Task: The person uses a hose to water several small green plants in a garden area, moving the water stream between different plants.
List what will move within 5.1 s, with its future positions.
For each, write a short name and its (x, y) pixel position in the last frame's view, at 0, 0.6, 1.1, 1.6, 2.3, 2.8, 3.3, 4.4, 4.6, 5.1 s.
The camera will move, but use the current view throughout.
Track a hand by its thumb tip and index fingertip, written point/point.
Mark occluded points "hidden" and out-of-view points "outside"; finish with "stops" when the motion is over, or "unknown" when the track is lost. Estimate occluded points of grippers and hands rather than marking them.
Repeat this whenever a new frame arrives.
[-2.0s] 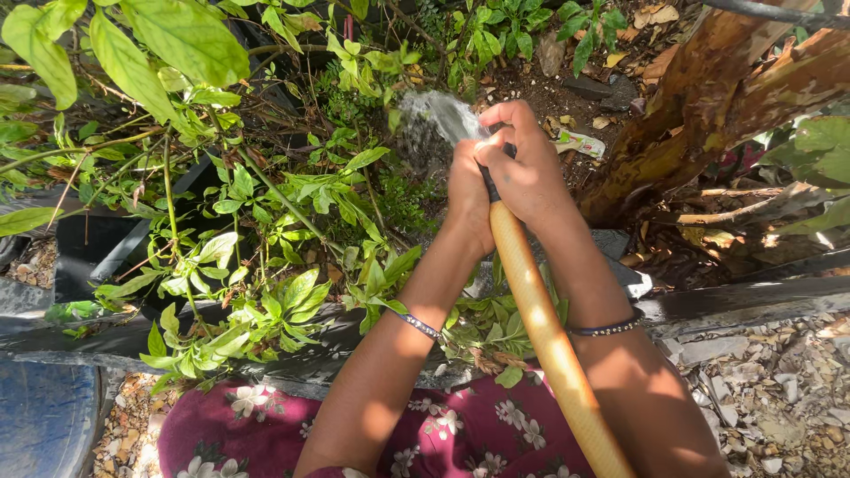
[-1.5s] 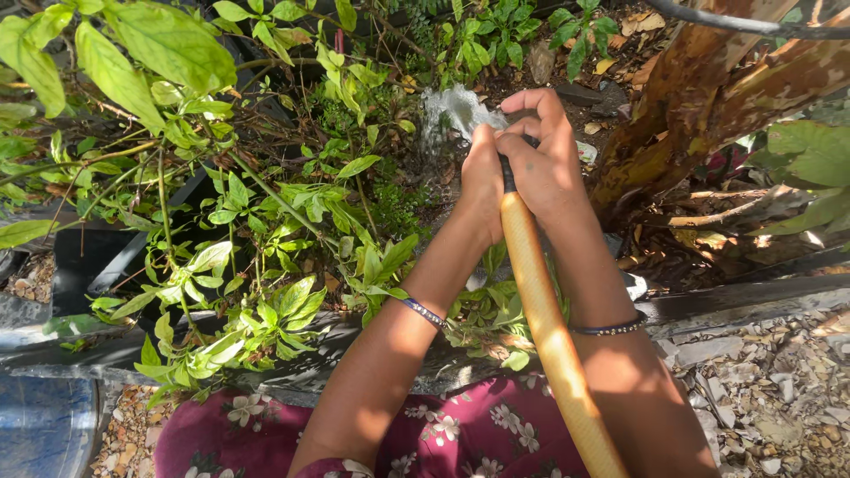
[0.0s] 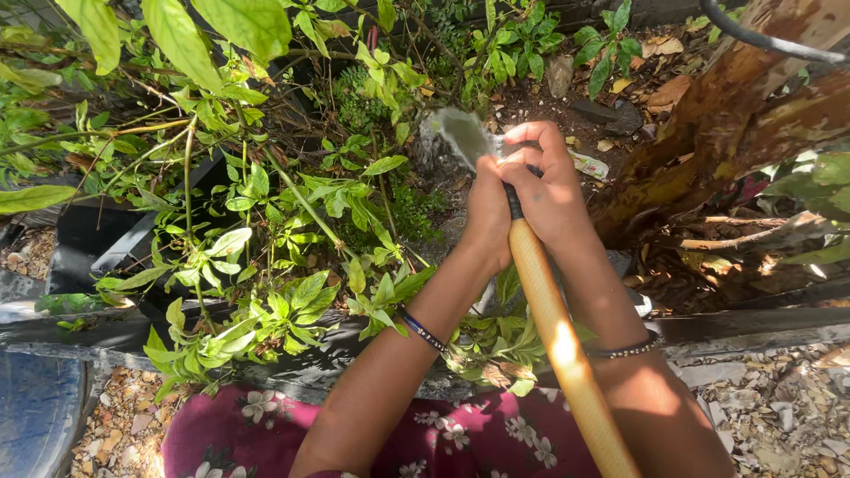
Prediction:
yellow garden hose: (554, 325) (549, 324) (545, 323) (545, 320) (530, 320) (473, 321) (418, 318) (387, 331) (394, 332) (407, 350)
left hand: (497, 161)/(525, 167) (489, 165)/(513, 174) (485, 173)/(506, 179) (472, 172)/(500, 179) (449, 176)/(481, 176) (378, 169)/(414, 169) (323, 183)/(350, 183) (280, 196)/(303, 200) (293, 197)/(311, 196) (304, 198)/(334, 200)
right hand: (505, 170)/(512, 141) (497, 175)/(504, 149) (491, 181)/(495, 153) (487, 184)/(489, 155) (464, 190)/(465, 160) (385, 179)/(386, 153) (303, 197)/(300, 166) (259, 217)/(249, 190) (268, 217)/(257, 190) (287, 223)/(285, 195)

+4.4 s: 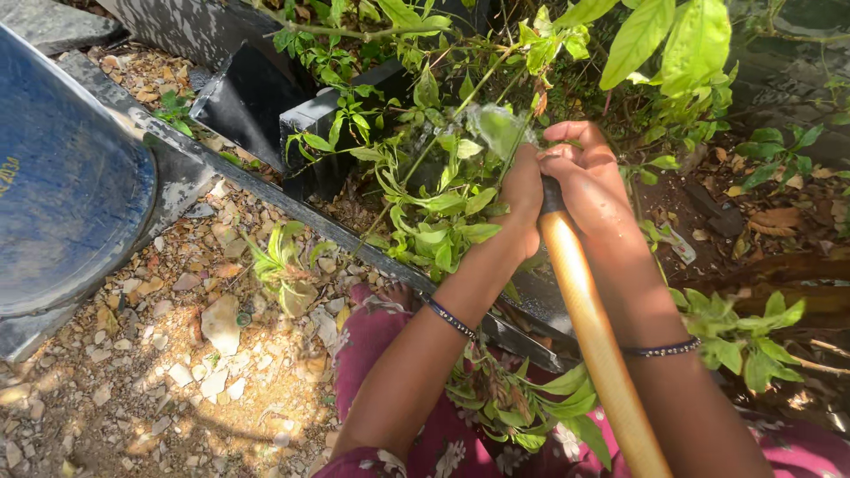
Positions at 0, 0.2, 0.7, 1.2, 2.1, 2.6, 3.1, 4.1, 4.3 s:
yellow garden hose: (591, 325) (591, 328) (582, 349) (573, 409) (687, 461) outside outside outside outside
left hand: (532, 152)/(550, 166) (542, 159)/(557, 167) (543, 164)/(567, 180) (553, 184)/(577, 198) (763, 225)/(800, 247) outside outside outside outside
right hand: (545, 163)/(550, 135) (549, 168)/(555, 139) (559, 182)/(568, 156) (574, 201)/(584, 181) (782, 242)/(810, 222) outside outside outside outside

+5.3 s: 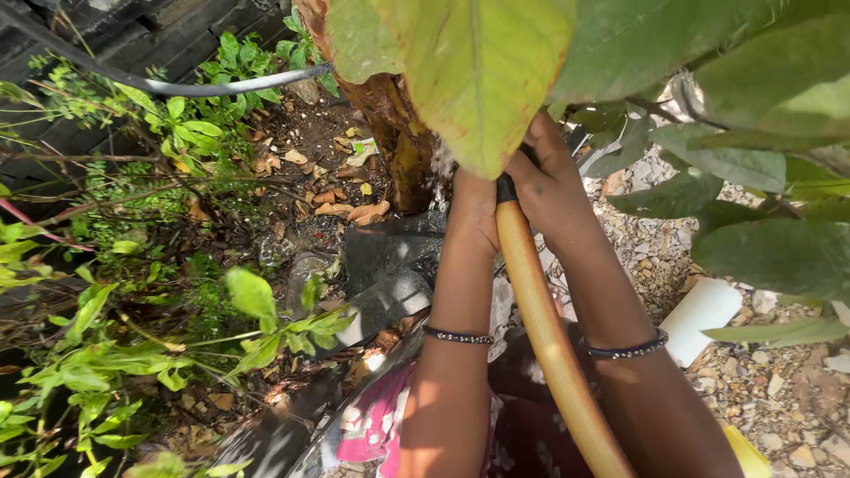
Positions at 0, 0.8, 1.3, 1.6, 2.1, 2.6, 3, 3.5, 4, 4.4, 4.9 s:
yellow garden hose: (545, 325) (541, 335) (494, 335) (489, 331) (477, 329) (471, 328) (474, 329) (467, 327) (473, 309) (481, 293) (413, 320)
left hand: (498, 130)/(506, 116) (486, 124)/(517, 140) (431, 128)/(458, 144) (413, 132)/(443, 150) (388, 132)/(412, 149) (371, 144)/(396, 151) (368, 144)/(395, 148) (362, 138)/(393, 153) (379, 135)/(428, 149) (364, 136)/(409, 139) (288, 163)/(324, 158)
right hand: (500, 153)/(499, 121) (504, 160)/(502, 139) (441, 180)/(434, 155) (423, 177)/(412, 155) (403, 175)/(391, 155) (384, 178)/(373, 162) (382, 181)/(369, 165) (376, 186)/(364, 171) (370, 187)/(357, 178) (400, 168)/(390, 166) (286, 197)/(273, 187)

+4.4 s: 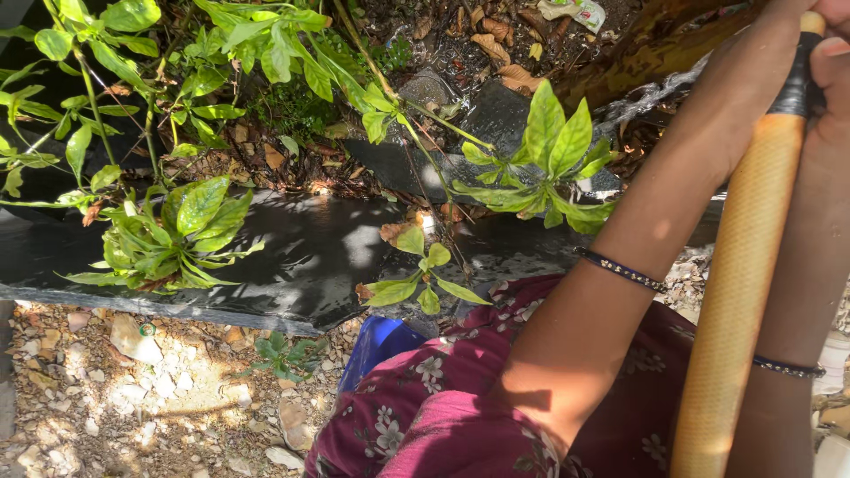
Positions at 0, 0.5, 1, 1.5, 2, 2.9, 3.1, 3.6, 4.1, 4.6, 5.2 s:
yellow garden hose: (740, 266) (678, 247) (578, 263) (475, 288) (455, 277) (487, 273) (546, 305) (615, 245) (562, 183) (435, 160) (390, 172)
left hand: outside/(832, 40) outside outside outside outside outside outside outside outside outside outside
right hand: (837, 71)/(809, 58) outside outside (276, 2)/outside (242, 47)/(220, 7) (287, 54)/(268, 26) (384, 59)/(343, 6) outside outside outside outside

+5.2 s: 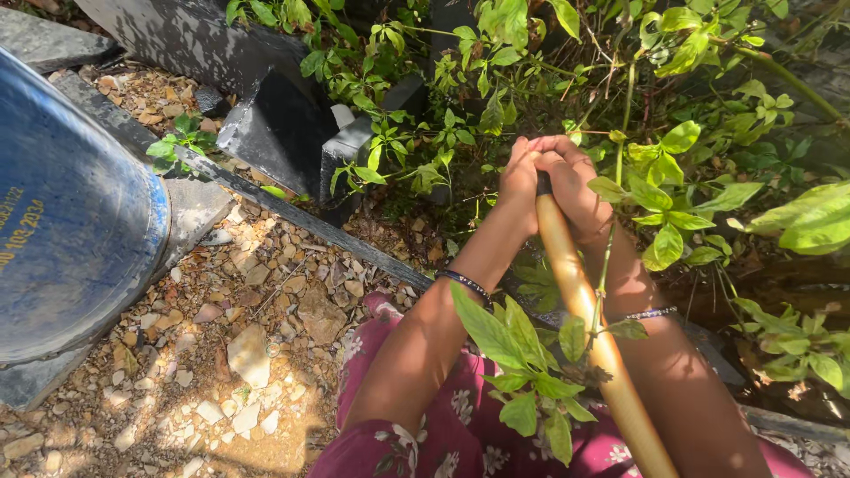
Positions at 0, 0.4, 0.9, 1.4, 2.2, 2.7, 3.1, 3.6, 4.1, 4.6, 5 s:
yellow garden hose: (588, 321) (586, 324) (592, 320) (602, 311) (601, 323) (595, 320) (598, 323) (599, 320) (611, 280) (629, 311) (653, 337)
long leafy plant branch: (612, 232) (612, 232) (612, 232) (612, 232) (678, 173) (703, 151) (593, 157) (601, 188) (595, 199) (602, 180) (604, 229)
left hand: (535, 143)/(548, 143) (527, 140)/(547, 141) (521, 143)/(555, 145) (513, 152)/(550, 152) (518, 164)/(545, 176) (515, 162)/(543, 174) (514, 158)/(540, 170) (524, 141)/(538, 165) (604, 177)/(586, 185) (609, 180)/(588, 183) (613, 186)/(576, 182)
right hand: (545, 159)/(537, 153) (543, 159)/(535, 155) (538, 155)/(536, 156) (529, 160)/(527, 163) (587, 109)/(592, 103) (736, 147)/(743, 152) (600, 157)/(596, 165) (623, 183)/(616, 181) (610, 174)/(611, 182) (629, 120)/(641, 117) (596, 147)/(701, 76)

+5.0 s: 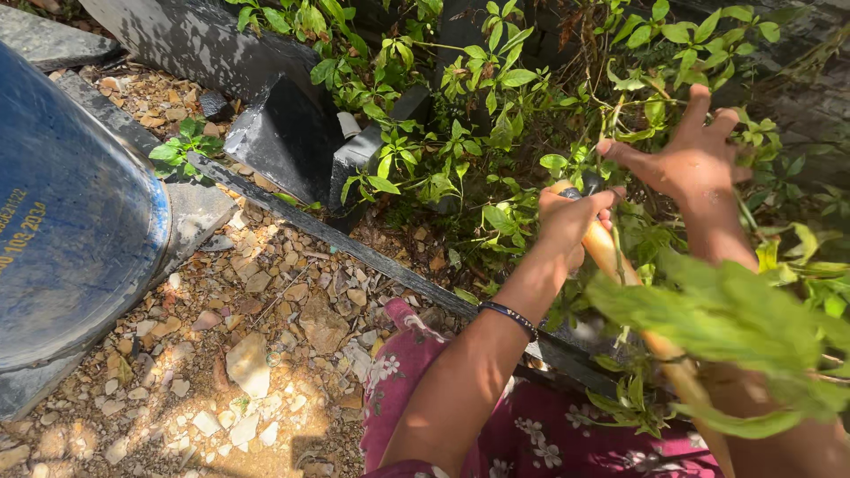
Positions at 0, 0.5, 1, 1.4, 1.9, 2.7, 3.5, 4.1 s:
yellow garden hose: (653, 339) (659, 328) (644, 331) (651, 329) (644, 333) (635, 324) (613, 330) (623, 328)
long leafy plant branch: (616, 232) (630, 168) (630, 142) (659, 131) stops
left hand: (618, 191)/(580, 187) (620, 186)/(579, 192) (612, 185)/(589, 203) (600, 174)/(600, 199) (569, 145)/(573, 171) (563, 152)/(582, 176) (516, 176)/(563, 193) (539, 180)/(569, 186)
right hand: (604, 154)/(705, 89) (634, 182)/(689, 121) (593, 199)/(635, 144) (614, 186)/(610, 144) (609, 185)/(653, 137) (585, 208)/(576, 172) (556, 230)/(554, 193) (575, 226)/(566, 184)

